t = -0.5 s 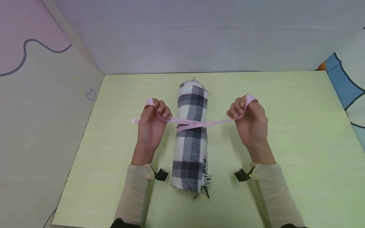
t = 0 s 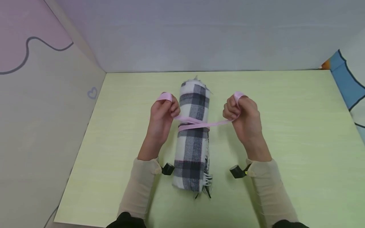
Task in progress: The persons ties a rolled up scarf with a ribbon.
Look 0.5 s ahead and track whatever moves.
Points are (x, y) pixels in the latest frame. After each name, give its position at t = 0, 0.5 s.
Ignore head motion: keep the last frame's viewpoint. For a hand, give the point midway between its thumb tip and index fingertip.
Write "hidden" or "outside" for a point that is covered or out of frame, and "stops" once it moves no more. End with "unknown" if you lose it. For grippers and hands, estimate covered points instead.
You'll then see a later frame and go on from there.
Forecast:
left hand: (170, 102) (179, 105)
right hand: (235, 104) (219, 107)

